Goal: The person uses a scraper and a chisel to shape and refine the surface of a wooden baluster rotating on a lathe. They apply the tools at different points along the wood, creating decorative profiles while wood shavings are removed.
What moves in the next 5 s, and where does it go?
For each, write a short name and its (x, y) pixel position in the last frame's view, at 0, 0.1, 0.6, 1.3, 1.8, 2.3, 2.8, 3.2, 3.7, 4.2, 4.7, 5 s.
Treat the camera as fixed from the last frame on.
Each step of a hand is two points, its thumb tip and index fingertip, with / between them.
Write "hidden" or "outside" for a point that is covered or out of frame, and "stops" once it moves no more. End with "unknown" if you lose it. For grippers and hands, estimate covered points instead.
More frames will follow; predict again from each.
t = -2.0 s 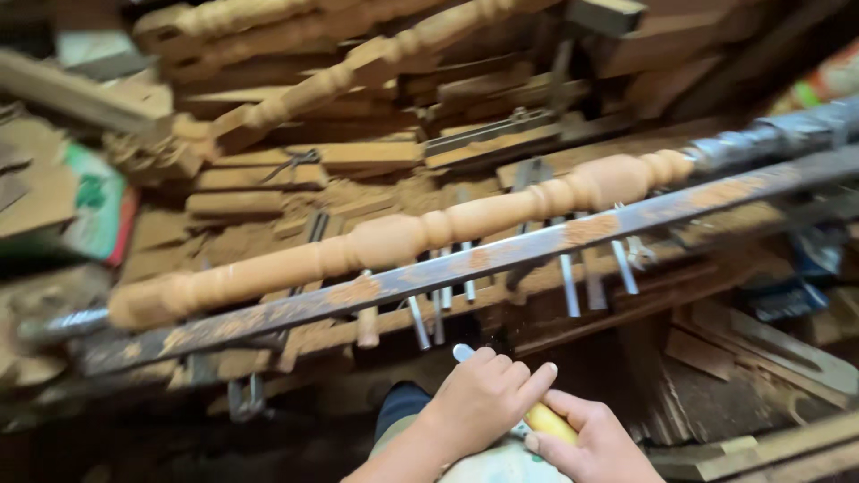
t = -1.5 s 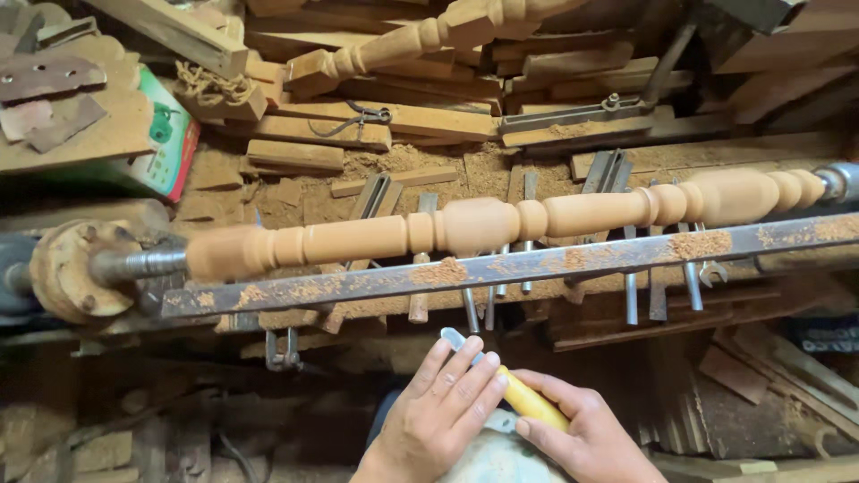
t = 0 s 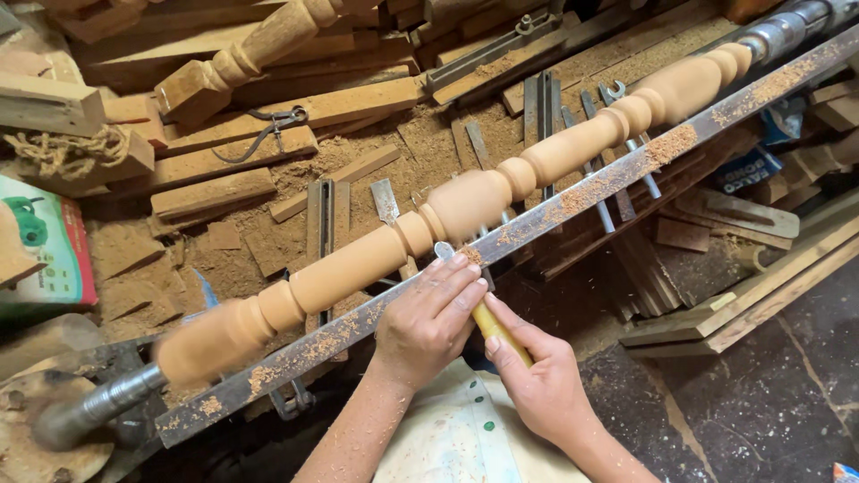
yellow-handled round-nose chisel: (482, 313) (480, 312) (486, 309) (477, 314) (472, 320) (471, 321) (462, 329) (464, 324) (464, 314) (465, 322) (468, 307) (465, 316)
left hand: (471, 304)/(481, 281) (469, 302)/(477, 280) (471, 302)/(475, 283) (466, 304)/(473, 284) (460, 303)/(468, 286) (457, 312)/(470, 292) (448, 317)/(460, 299) (449, 316)/(459, 293) stops
right hand: (490, 344)/(489, 299) (490, 342)/(489, 297) (505, 335)/(491, 293) (491, 347)/(485, 301) (478, 347)/(479, 301) (481, 350)/(480, 303) (469, 360)/(470, 311) (477, 353)/(471, 305) (488, 347)/(474, 297) (480, 352)/(471, 304) (495, 328)/(471, 289) (489, 345)/(469, 302)

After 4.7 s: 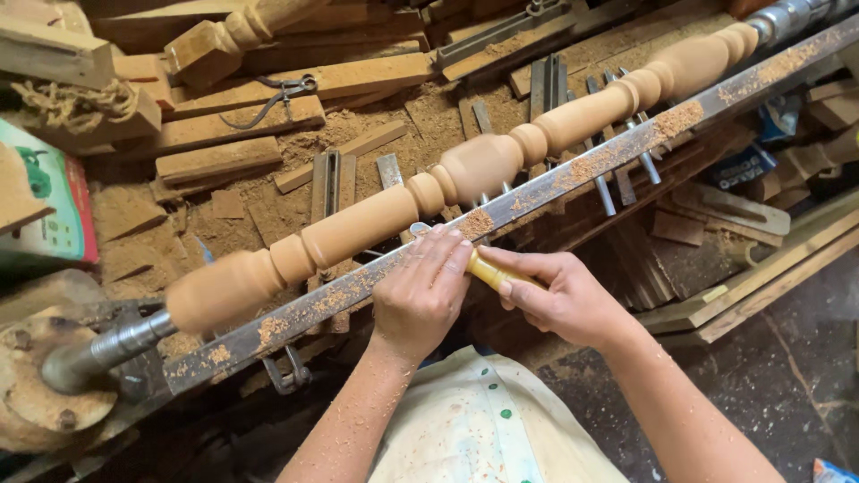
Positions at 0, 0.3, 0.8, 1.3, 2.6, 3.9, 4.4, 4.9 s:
yellow-handled round-nose chisel: (478, 266) (474, 275) (467, 283) (463, 288) (471, 290) (467, 288) (418, 340) (386, 333)
left hand: (460, 265)/(465, 246) (458, 269)/(466, 248) (461, 273)/(465, 255) (451, 276)/(465, 256) (461, 278)/(472, 256) (457, 276)/(463, 257) (397, 325)/(406, 307) (371, 316)/(379, 300)
right hand: (503, 289)/(481, 252) (496, 305)/(478, 265) (481, 316)/(476, 275) (470, 318)/(471, 276) (481, 319)/(480, 277) (482, 321)/(476, 279) (429, 376)/(426, 320) (400, 364)/(397, 313)

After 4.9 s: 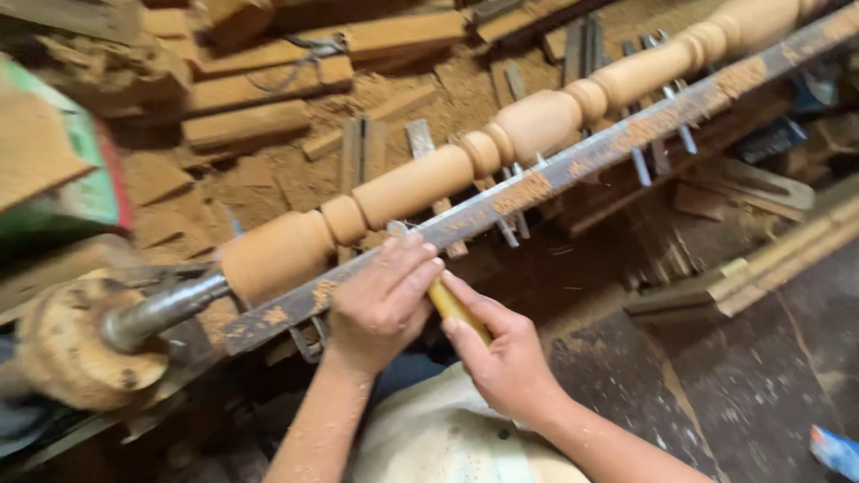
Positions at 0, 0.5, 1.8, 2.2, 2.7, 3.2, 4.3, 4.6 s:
yellow-handled round-nose chisel: (439, 294) hidden (444, 254) (441, 261) (441, 274) (444, 257) (436, 271) (436, 268)
left hand: (424, 278)/(434, 260) (555, 249)/(577, 227) (427, 253)/(431, 232) (427, 250)/(434, 231) (423, 263)/(436, 241) (427, 255)/(433, 232) (419, 259)/(435, 236) (419, 260)/(431, 235)
right hand: (452, 325)/(447, 276) (460, 310)/(461, 272) (466, 284)/(447, 238) (454, 292)/(446, 249) (448, 302)/(449, 255) (465, 284)/(449, 240) (439, 298)/(443, 254) (448, 298)/(444, 252)

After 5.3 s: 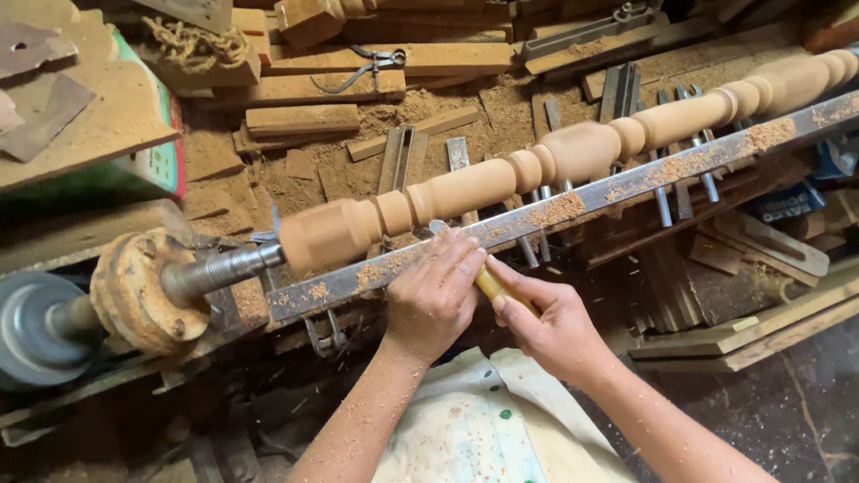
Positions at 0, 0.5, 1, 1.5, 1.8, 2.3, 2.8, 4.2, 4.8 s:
yellow-handled round-nose chisel: (485, 279) (487, 275) (486, 278) (482, 284) (477, 293) (479, 288) (481, 282) (469, 289) (482, 278)
right hand: (496, 304)/(485, 262) (504, 299)/(488, 257) (499, 300)/(487, 257) (487, 307)/(486, 263) (470, 318)/(486, 278) (479, 319)/(490, 274) (487, 312)/(488, 266) (474, 322)/(477, 278) (499, 309)/(489, 268)

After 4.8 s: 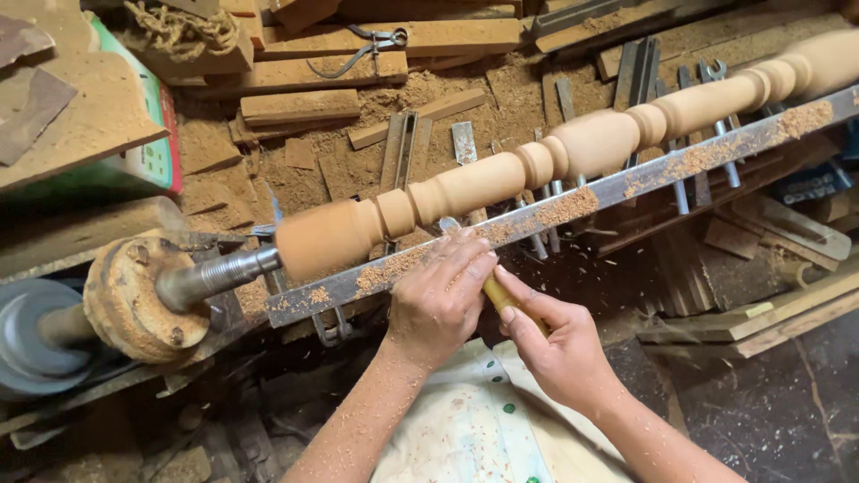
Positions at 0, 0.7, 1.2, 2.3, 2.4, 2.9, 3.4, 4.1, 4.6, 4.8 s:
yellow-handled round-nose chisel: (491, 286) (491, 279) (495, 277) (483, 291) (479, 296) (481, 295) (487, 287) (493, 276) (480, 300) (482, 299)
right hand: (509, 317)/(498, 272) (515, 302)/(494, 262) (518, 295)/(494, 257) (490, 316)/(491, 273) (482, 321)/(486, 277) (485, 322)/(488, 275) (500, 312)/(491, 267) (514, 295)/(493, 259) (480, 329)/(488, 284) (482, 328)/(489, 281)

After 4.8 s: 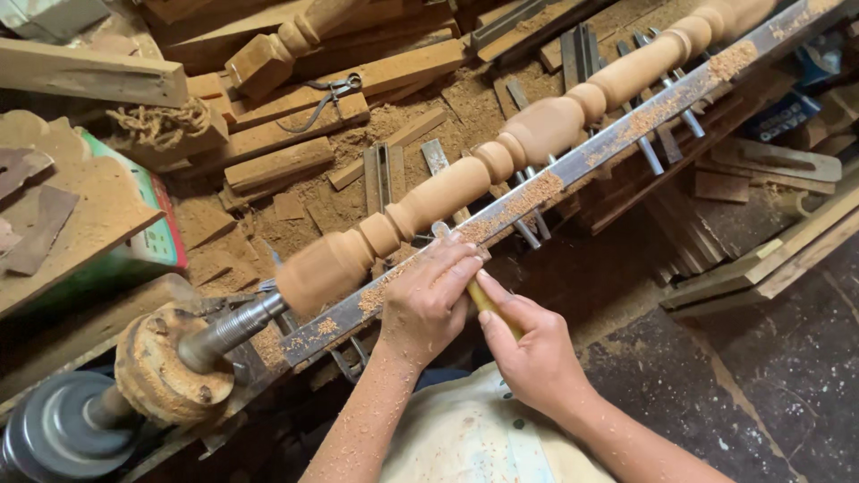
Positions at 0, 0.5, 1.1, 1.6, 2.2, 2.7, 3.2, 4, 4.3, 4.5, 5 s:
yellow-handled round-nose chisel: (476, 293) (481, 281) (478, 272) (485, 289) (481, 284) (480, 274) (480, 269) (476, 285) (478, 279) (478, 274) (477, 268)
left hand: (465, 279)/(477, 258) (464, 271)/(474, 249) (457, 264)/(466, 244) (469, 277)/(481, 258) (468, 273)/(476, 252) (463, 267)/(470, 246) (460, 261)/(466, 242) (470, 275)/(476, 254) (463, 267)/(471, 250) (459, 265)/(470, 245) (459, 259)/(465, 240)
right hand: (484, 319)/(480, 274) (495, 306)/(483, 266) (500, 291)/(481, 255) (494, 318)/(486, 270) (496, 315)/(484, 271) (502, 302)/(485, 262) (505, 286)/(483, 251) (485, 309)/(478, 270) (493, 304)/(480, 267) (495, 297)/(480, 259) (498, 288)/(478, 252)

